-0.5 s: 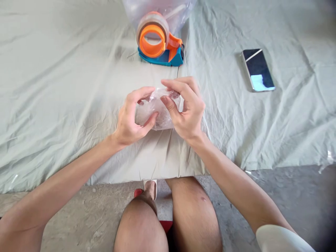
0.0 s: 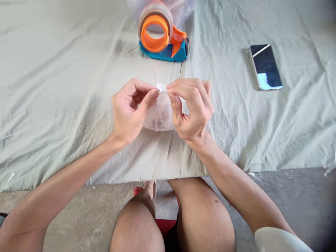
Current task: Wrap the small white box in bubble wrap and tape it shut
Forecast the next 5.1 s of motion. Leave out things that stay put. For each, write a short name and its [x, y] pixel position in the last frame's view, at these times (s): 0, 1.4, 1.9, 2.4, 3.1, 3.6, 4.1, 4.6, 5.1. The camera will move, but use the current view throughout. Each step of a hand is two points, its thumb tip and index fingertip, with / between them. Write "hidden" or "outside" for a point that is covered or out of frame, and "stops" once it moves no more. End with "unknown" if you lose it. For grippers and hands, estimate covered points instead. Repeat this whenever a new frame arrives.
small white box with red label: [159, 118] [155, 113] [158, 116] [155, 111] [158, 111] stops
small piece of clear tape: hidden hidden [169, 100] [169, 100] [227, 101] [253, 178] [241, 171] [232, 165] [230, 161]
left hand: [163, 85]/[157, 94] [149, 82]/[150, 88] [162, 99]/[166, 99] [152, 89]/[148, 96] [163, 101]/[163, 98] [161, 103]/[162, 97] [165, 105]/[162, 99] [161, 103]/[166, 99] [160, 101]/[167, 100]
right hand: [174, 91]/[162, 95] [182, 107]/[171, 118] [179, 101]/[166, 101] [155, 107]/[154, 99] [238, 93]/[259, 100] [261, 197]/[272, 197] unknown

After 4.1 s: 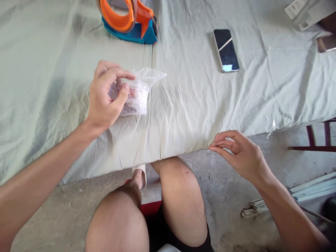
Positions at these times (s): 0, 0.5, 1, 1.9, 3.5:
bubble wrap sheet: [137, 92] [138, 93] [138, 93] [137, 95] [138, 118]
small piece of clear tape: [212, 143] [205, 141] [204, 138] [200, 131] [203, 132]
left hand: [135, 84]/[133, 80] [132, 83]/[137, 80] [131, 82]/[138, 82] [133, 85]/[136, 82] [129, 124]/[125, 89]

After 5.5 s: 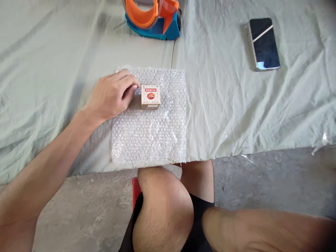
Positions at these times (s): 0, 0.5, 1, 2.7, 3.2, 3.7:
left hand: [135, 87]/[138, 90] [98, 73]/[110, 61] [139, 97]/[145, 93] [111, 72]/[120, 67] unknown

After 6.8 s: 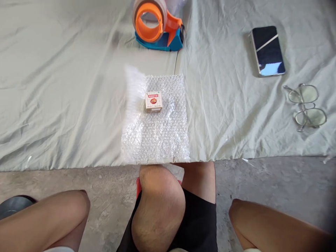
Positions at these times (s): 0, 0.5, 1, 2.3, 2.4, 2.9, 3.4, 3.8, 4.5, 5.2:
bubble wrap sheet: [156, 120] [156, 120] [156, 120] [159, 121] [158, 118] [154, 118] [152, 114] stops
small white box with red label: [153, 102] [153, 102] [153, 102] [160, 101] [163, 97] [157, 104] [157, 104] [157, 104] [157, 104] [219, 66]

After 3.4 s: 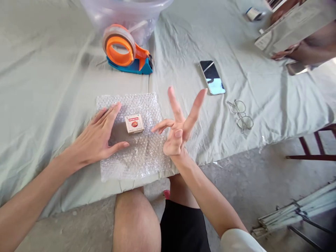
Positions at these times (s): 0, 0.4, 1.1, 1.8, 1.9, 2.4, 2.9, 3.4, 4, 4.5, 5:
small white box with red label: [134, 124] [134, 124] [134, 124] [182, 89] [183, 87] [166, 97] stops
left hand: [130, 144]/[122, 103] [131, 142]/[125, 105] [128, 144]/[125, 106] [129, 141]/[124, 105] [130, 141]/[124, 105] [130, 140]/[125, 106] [120, 126]/[121, 103] [118, 125]/[120, 103] [119, 125]/[120, 103] [113, 119]/[115, 96] [100, 105]/[91, 84]
right hand: [171, 119]/[175, 92] [158, 127]/[167, 146] [163, 124]/[189, 93] [179, 97]/[174, 79] [178, 96]/[174, 79] [162, 99]/[155, 76] [178, 88]/[192, 58] [165, 92]/[174, 63] [162, 98]/[171, 73] [174, 86]/[184, 66] [189, 94]/[216, 57]

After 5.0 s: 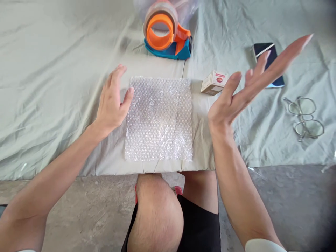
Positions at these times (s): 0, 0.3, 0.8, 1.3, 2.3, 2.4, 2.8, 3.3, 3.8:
small white box with red label: [215, 83] [215, 83] [190, 96] [160, 104] stops
left hand: [134, 90]/[128, 68] [142, 100]/[140, 80] [143, 109]/[149, 93] [129, 96]/[135, 82] [142, 108]/[139, 79] [145, 106]/[137, 75] [150, 101]/[143, 82] [151, 96]/[151, 84] [154, 93]/[148, 75]
right hand: [242, 80]/[297, 30] [204, 86]/[226, 51] [183, 104]/[185, 82] [163, 112]/[154, 87] [184, 108]/[193, 92] [182, 109]/[194, 90] [173, 98]/[184, 81] [163, 100]/[153, 78] [159, 94]/[164, 82]

